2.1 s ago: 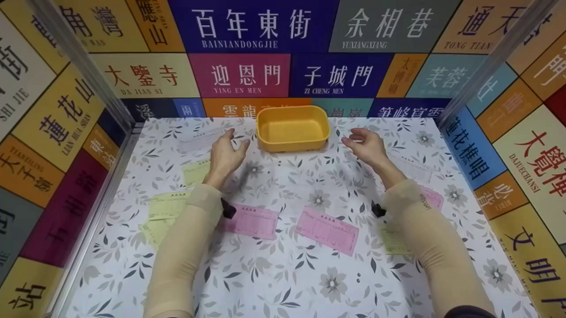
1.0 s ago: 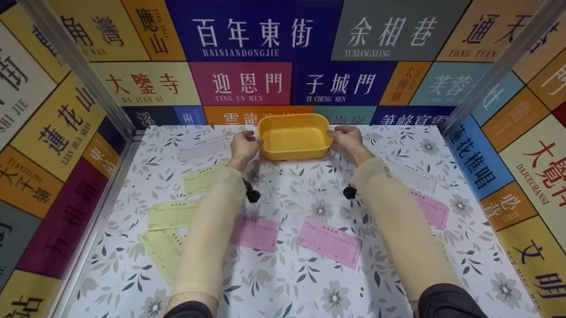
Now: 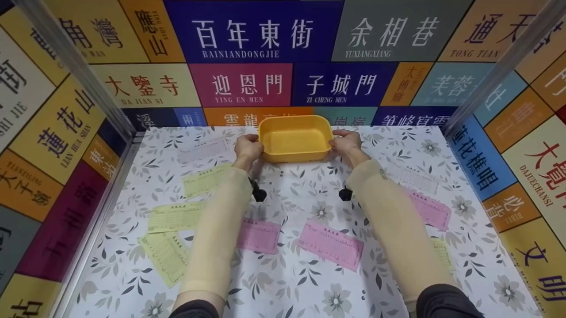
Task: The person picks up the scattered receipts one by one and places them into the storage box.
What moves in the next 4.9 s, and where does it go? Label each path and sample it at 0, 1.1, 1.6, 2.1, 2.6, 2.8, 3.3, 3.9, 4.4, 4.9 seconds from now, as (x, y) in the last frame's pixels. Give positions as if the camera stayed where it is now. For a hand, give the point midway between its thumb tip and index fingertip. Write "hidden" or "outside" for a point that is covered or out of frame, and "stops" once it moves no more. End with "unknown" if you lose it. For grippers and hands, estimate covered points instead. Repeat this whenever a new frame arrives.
yellow plastic storage box: (295, 139) (294, 145) (295, 151) (296, 157) (297, 165) (297, 167) stops
left hand: (266, 139) (264, 145) (264, 150) (264, 156) (264, 164) stops
right hand: (337, 134) (337, 140) (337, 147) (339, 155) (340, 162) (341, 165) (342, 168) (351, 168) (379, 162) (407, 163)

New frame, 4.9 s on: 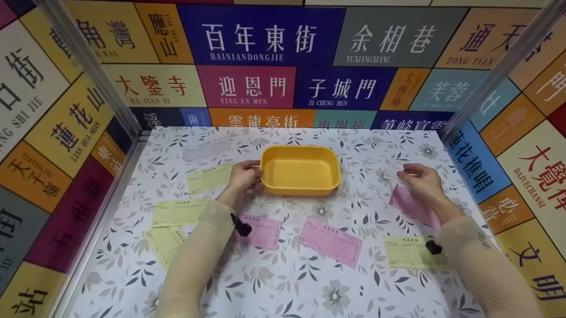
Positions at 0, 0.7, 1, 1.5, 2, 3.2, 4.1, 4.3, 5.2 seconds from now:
white receipt: (412, 179) (412, 179) (412, 179) (412, 179) (411, 177) (412, 177) (413, 174) (413, 173) (403, 159)
right hand: (405, 164) (426, 171) (432, 174) (441, 176) (440, 176) (441, 175) (442, 170) (441, 168) (429, 162)

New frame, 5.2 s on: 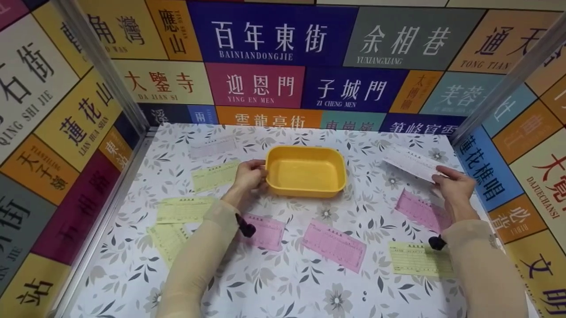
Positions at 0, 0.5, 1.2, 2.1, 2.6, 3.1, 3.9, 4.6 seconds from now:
white receipt: (411, 163) (402, 161) (370, 155) (325, 160) (305, 165) (303, 172) (299, 177) (299, 177)
right hand: (438, 167) (428, 164) (398, 153) (354, 156) (333, 159) (328, 163) (345, 159) (368, 168)

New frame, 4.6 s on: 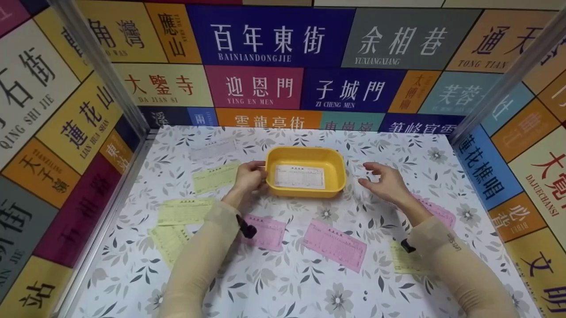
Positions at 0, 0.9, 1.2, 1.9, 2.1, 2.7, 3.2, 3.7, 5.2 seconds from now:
pink receipt: (436, 213) (436, 213) (436, 213) (436, 213) (436, 213) (417, 208) (415, 208) (418, 210) (404, 189)
right hand: (367, 167) (407, 182) (421, 189) (445, 203) (447, 205) (448, 210) (447, 213) (447, 210) (441, 190)

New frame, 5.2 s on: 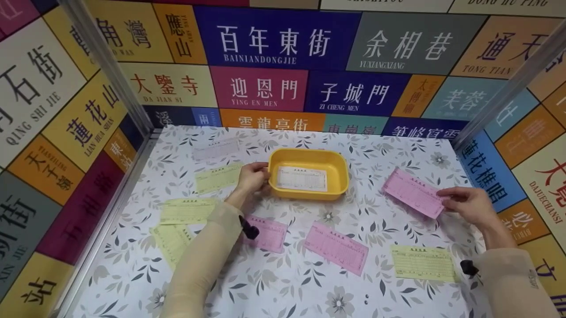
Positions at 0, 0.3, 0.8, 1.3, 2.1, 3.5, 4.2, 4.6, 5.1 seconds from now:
pink receipt: (414, 193) (406, 187) (387, 180) (363, 176) (328, 172) (303, 179) stops
right hand: (444, 195) (438, 188) (419, 179) (393, 171) (355, 164) (328, 167) (330, 164) (340, 166) (360, 175)

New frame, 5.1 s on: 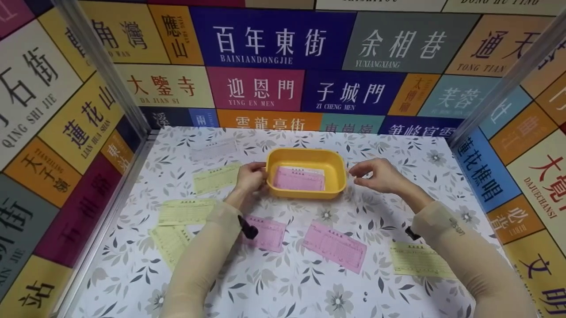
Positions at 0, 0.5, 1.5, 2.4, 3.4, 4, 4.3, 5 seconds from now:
yellow receipt: (421, 261) (421, 261) (421, 261) (421, 261) (421, 261) (418, 249) stops
right hand: (357, 173) (374, 180) (407, 209) (435, 233) (442, 244) (442, 243) (441, 243) (446, 241)

